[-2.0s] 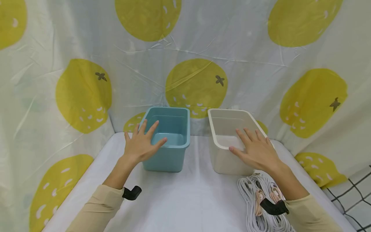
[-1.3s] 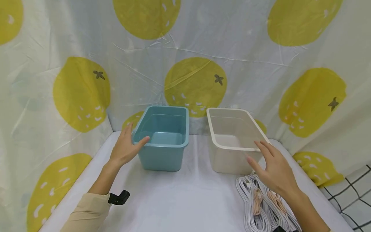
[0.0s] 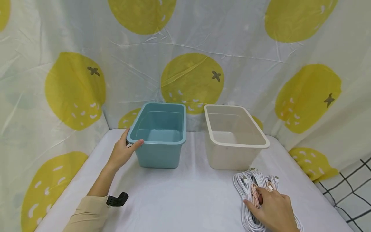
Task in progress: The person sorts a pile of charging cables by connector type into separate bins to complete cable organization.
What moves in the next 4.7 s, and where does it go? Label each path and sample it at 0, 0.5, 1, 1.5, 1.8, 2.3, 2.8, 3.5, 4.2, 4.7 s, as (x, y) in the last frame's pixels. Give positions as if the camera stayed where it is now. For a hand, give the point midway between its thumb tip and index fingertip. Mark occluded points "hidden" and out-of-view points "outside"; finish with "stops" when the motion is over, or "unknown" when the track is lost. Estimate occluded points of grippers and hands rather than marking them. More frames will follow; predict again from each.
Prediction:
small pink coiled cable: (255, 196) (259, 191) (259, 180) (250, 168) (242, 159) (233, 147) (219, 135) (203, 123) (185, 112) (175, 111)
right hand: (255, 198) (264, 193) (262, 183) (252, 169) (246, 162) (235, 149) (222, 138) (205, 126) (186, 114) (177, 112)

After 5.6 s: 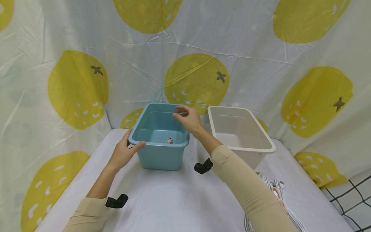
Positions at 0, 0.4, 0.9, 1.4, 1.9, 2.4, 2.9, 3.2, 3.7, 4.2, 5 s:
right hand: (178, 111) (181, 111) (190, 113) (196, 115) (203, 119) (217, 126) (230, 137) (240, 147) (260, 166) (277, 176) (287, 193)

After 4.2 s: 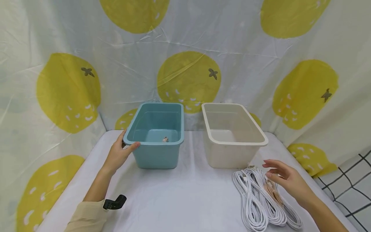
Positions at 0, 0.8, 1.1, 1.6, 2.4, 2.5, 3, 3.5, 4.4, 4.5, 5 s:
small pink coiled cable: (272, 189) (272, 189) (273, 189) (273, 185) (268, 176) (268, 173) (256, 160) (237, 143) (197, 123) (193, 121) (174, 119)
right hand: (270, 169) (280, 185) (278, 190) (279, 188) (274, 178) (274, 174) (264, 162) (241, 144) (200, 124) (197, 122) (178, 119)

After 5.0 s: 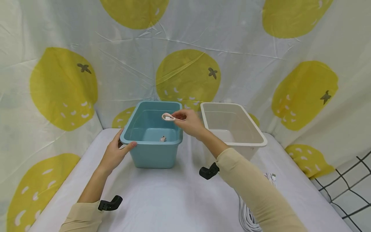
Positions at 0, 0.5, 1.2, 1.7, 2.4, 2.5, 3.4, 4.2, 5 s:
small pink coiled cable: (172, 118) (171, 127) (171, 140) stops
right hand: (176, 119) (173, 117) (176, 121) (190, 121) (217, 131) (221, 134) (254, 161) (277, 182) (273, 197)

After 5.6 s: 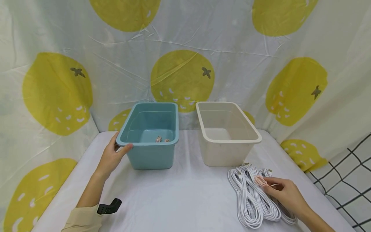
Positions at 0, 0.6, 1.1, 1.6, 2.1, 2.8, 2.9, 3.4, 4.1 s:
small pink coiled cable: (265, 183) (264, 174) (255, 158) (237, 143) (210, 129) (173, 123) (168, 123) (155, 138) hidden
right hand: (267, 184) (264, 173) (257, 158) (238, 143) (212, 130) (174, 124) (170, 124) (162, 124) (168, 124)

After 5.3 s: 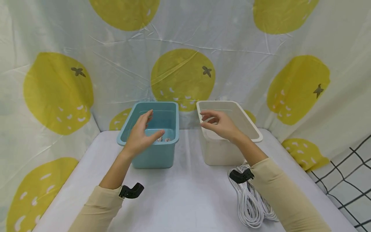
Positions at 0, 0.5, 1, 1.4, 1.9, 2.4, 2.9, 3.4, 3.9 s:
large white coiled cable: (246, 197) (246, 197) (246, 197) (246, 197) (246, 197) (246, 197) (248, 196) (253, 191) (268, 186)
left hand: (161, 121) (187, 122) (212, 130) (218, 133) stops
right hand: (205, 119) (221, 123) (237, 135) (245, 145) (251, 163) (249, 183) (248, 193) (253, 186) (268, 178)

